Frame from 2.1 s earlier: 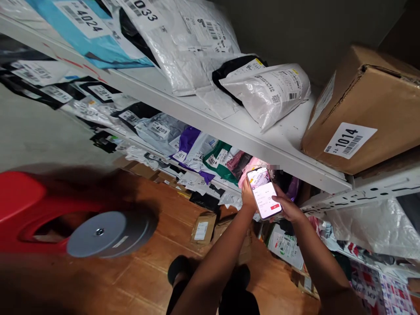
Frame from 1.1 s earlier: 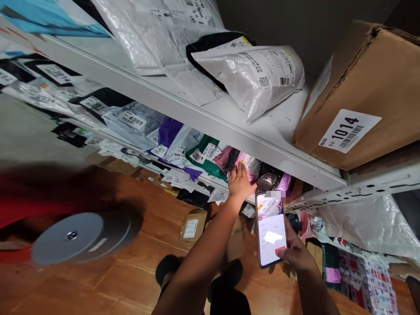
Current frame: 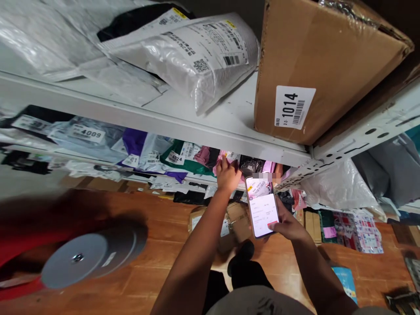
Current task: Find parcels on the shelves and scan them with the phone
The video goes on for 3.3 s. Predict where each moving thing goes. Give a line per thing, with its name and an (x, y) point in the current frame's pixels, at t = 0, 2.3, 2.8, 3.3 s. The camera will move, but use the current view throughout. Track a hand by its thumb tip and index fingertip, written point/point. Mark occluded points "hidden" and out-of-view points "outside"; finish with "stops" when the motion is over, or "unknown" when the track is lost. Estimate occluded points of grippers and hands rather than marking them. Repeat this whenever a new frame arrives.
smartphone: (262, 206) (236, 185) (237, 185) (241, 208)
pink mailer bag: (227, 158) hidden hidden (220, 165)
right hand: (266, 228)/(261, 198) (242, 185)/(241, 175) (234, 200)/(245, 174) (237, 237)/(249, 196)

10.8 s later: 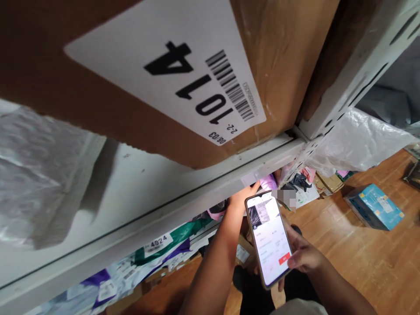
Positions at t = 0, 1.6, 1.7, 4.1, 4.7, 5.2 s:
smartphone: (269, 238) (277, 233) (279, 232) (273, 207) (266, 195) (269, 200)
black mailer bag: (220, 207) (222, 203) (221, 203) (226, 196) stops
right hand: (286, 268)/(264, 214) (287, 276)/(277, 211) (289, 275)/(279, 210) (287, 202)/(269, 200) (277, 184)/(259, 191) (278, 198)/(265, 189)

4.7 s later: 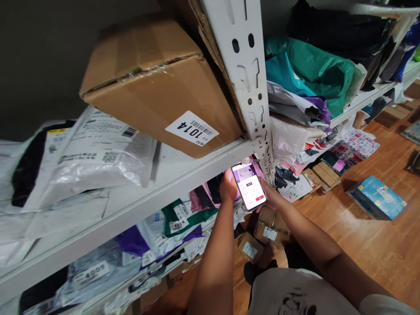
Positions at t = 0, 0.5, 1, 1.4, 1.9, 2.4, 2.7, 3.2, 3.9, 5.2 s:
smartphone: (249, 185) (249, 187) (261, 202) (268, 210) (271, 212) (277, 213) (301, 207) (322, 248) outside outside
right hand: (256, 176)/(244, 183) (254, 184)/(247, 180) (266, 218)/(260, 192) (270, 226)/(267, 200) (274, 230)/(270, 199) (284, 242)/(276, 200) (314, 228)/(295, 198) (338, 263)/(316, 235) outside outside

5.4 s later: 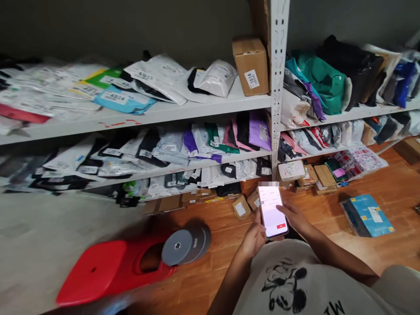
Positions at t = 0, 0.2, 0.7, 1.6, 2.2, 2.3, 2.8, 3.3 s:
smartphone: (272, 210) (270, 195) (264, 170) (251, 186) stops
left hand: (266, 229)/(262, 200) (264, 208)/(265, 188) (242, 176)/(242, 177) (238, 172)/(235, 172) (233, 168)/(231, 166) (236, 168)/(234, 165) (235, 171)/(230, 165) (239, 170)/(237, 166)
right hand: (274, 208)/(272, 206) (274, 208)/(269, 193) (267, 168)/(265, 167) (255, 186)/(250, 183) (255, 187)/(250, 182) stops

